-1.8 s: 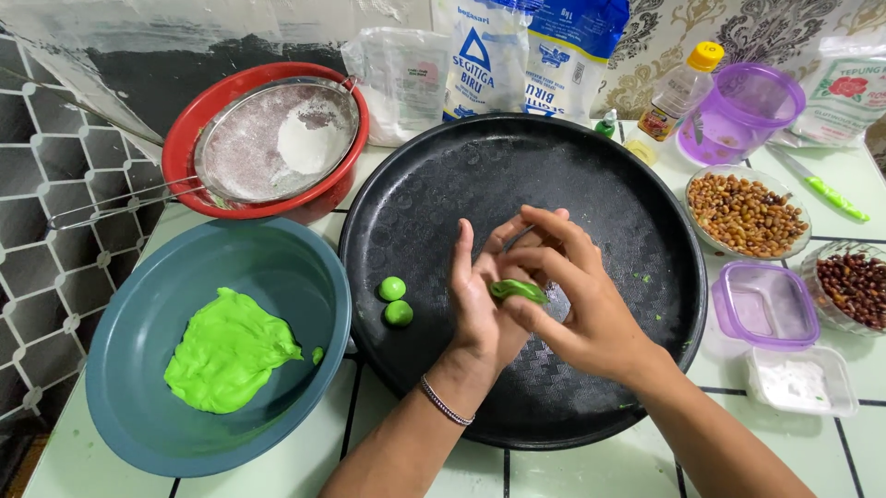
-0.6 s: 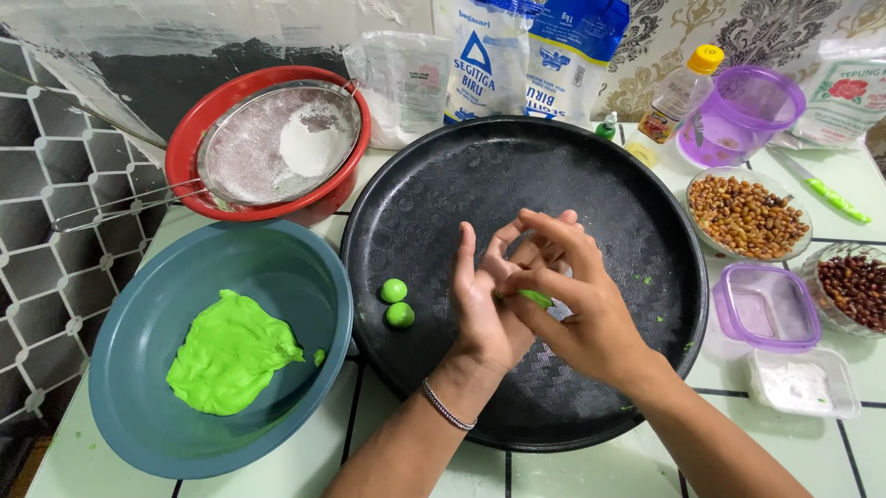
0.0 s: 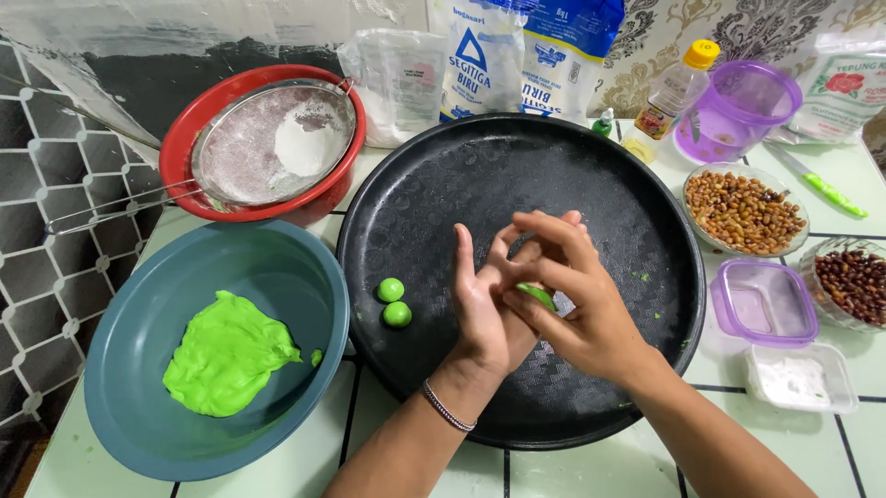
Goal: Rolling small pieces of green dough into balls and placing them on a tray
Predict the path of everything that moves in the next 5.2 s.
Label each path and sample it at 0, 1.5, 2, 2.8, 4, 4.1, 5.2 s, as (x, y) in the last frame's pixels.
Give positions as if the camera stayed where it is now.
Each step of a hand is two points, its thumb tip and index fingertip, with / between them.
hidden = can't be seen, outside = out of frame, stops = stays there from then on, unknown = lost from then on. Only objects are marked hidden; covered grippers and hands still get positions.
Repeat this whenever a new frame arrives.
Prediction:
small piece of green dough: (534, 295) (527, 302) (520, 298) (509, 293) (512, 294) (513, 297) (504, 284)
left hand: (457, 228)/(533, 221) (463, 234)/(532, 226) (466, 232)/(537, 231) (458, 227)/(524, 229) (458, 229)/(528, 224) (457, 228)/(527, 222) (427, 221)/(506, 215)
right hand: (511, 293)/(501, 276) (535, 276)/(526, 262) (531, 289)/(519, 279) (526, 290)/(515, 257) (534, 286)/(512, 263) (531, 290)/(512, 259) (535, 284)/(541, 237)

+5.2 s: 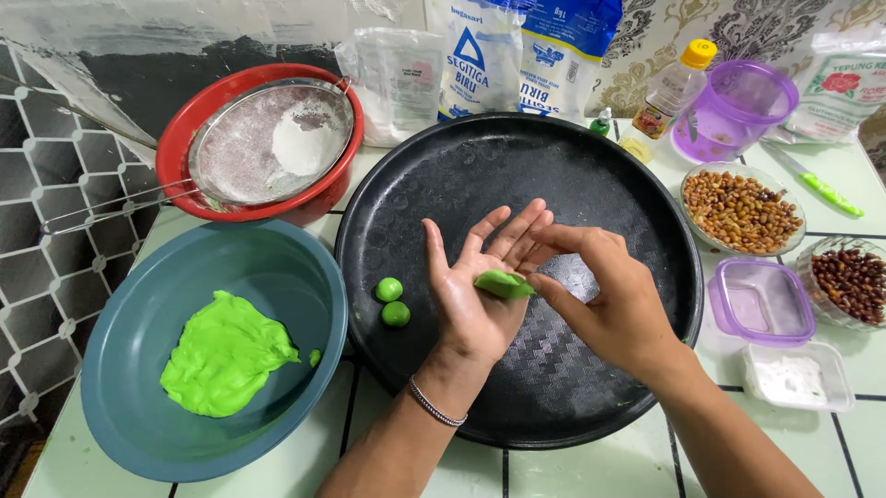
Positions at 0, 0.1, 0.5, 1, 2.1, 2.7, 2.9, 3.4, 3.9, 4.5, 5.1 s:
small piece of green dough: (503, 284) (501, 282) (490, 277) (491, 277) (491, 276) (487, 274) (486, 276) (495, 281) (496, 283) (508, 289) (523, 293)
left hand: (426, 221)/(504, 214) (422, 221)/(500, 214) (415, 217)/(489, 211) (411, 217)/(491, 206) (411, 214)/(491, 207) (405, 215)/(488, 204) (404, 213)/(487, 202) (417, 218)/(497, 209) (431, 216)/(505, 217) (474, 215)/(531, 232) (481, 223)/(554, 238)
right hand: (533, 284)/(540, 236) (532, 281)/(535, 252) (523, 289)/(528, 239) (527, 275)/(532, 232) (520, 288)/(526, 241) (527, 277)/(530, 241) (528, 283)/(527, 241) (527, 285)/(528, 242) (512, 289)/(511, 270) (510, 289)/(507, 268) (516, 292)/(518, 269)

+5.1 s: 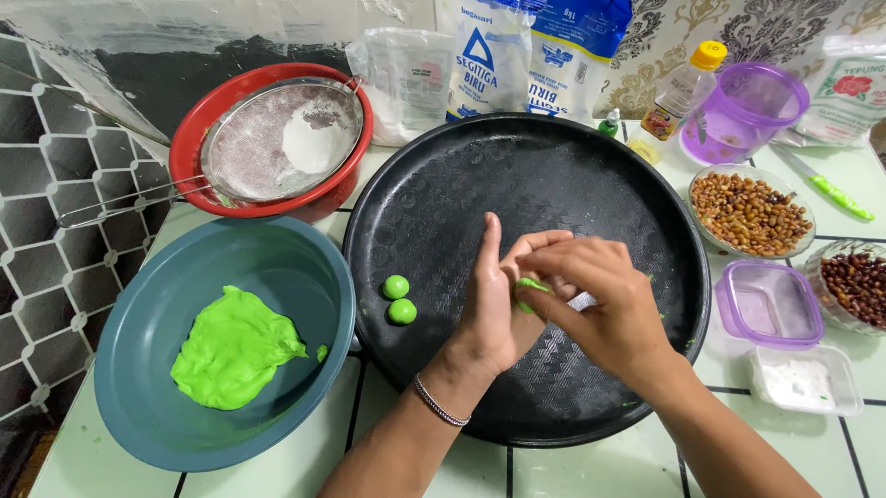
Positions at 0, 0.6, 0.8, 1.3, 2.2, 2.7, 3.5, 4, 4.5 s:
small piece of green dough: (530, 292) (535, 286) (521, 284) (522, 288) (548, 250) (547, 252) (558, 263) (557, 268) (554, 261)
left hand: (489, 222)/(562, 238) (472, 210)/(552, 230) (465, 205)/(547, 228) (462, 209)/(534, 228) (532, 228)/(560, 242) (536, 238)/(538, 230) (554, 248)/(541, 235) (554, 249)/(562, 247) (539, 239)/(563, 243)
right hand: (523, 291)/(525, 267) (530, 285)/(528, 267) (525, 279)/(513, 273) (532, 290)/(528, 286) (559, 257)/(556, 246) (567, 248)/(562, 236) (579, 248)/(561, 236) (571, 249)/(575, 227) (573, 251)/(579, 220)

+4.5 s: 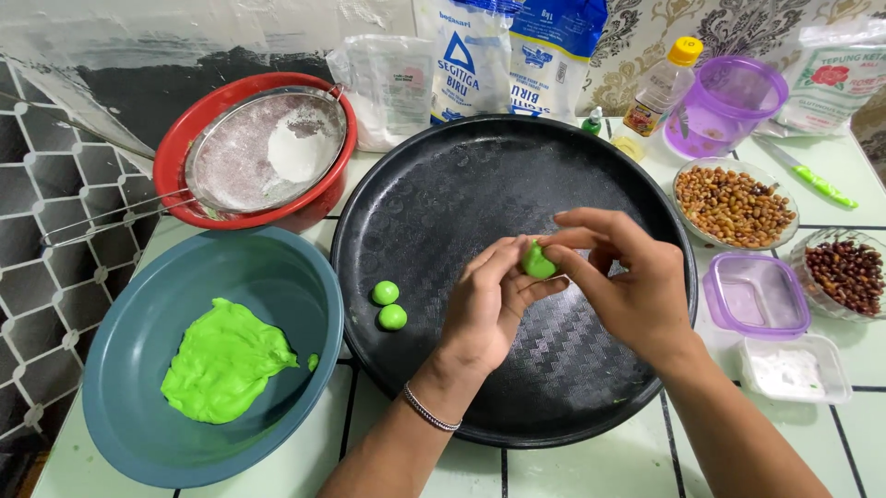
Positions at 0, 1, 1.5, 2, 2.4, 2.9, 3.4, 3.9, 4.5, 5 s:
left hand: (522, 239)/(546, 243) (534, 244)/(533, 237) (528, 240)/(554, 234) (510, 228)/(540, 233) (537, 248)/(549, 242) (490, 217)/(522, 241) (524, 240)/(554, 230) (514, 225)/(527, 227) (524, 236)/(536, 248) (524, 242)/(532, 230)
right hand: (555, 250)/(558, 219) (558, 247)/(571, 198) (564, 244)/(586, 188) (560, 246)/(581, 198) (554, 255)/(588, 196) (541, 253)/(570, 202) (562, 243)/(588, 196) (545, 256)/(579, 190) (554, 255)/(598, 176) (544, 266)/(575, 193)

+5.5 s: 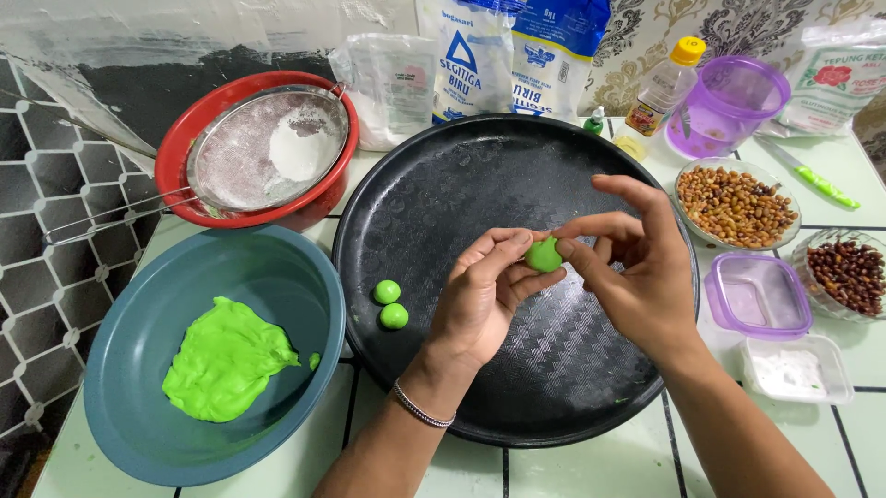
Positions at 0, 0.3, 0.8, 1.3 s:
small piece of green dough: (544, 255) (542, 260) (534, 264) (517, 251)
left hand: (525, 236)/(534, 234) (529, 241)/(514, 199) (527, 254)/(528, 230) (503, 237)/(512, 223)
right hand: (561, 247)/(597, 181) (557, 252)/(578, 195) (571, 245)/(592, 171) (528, 271)/(527, 242)

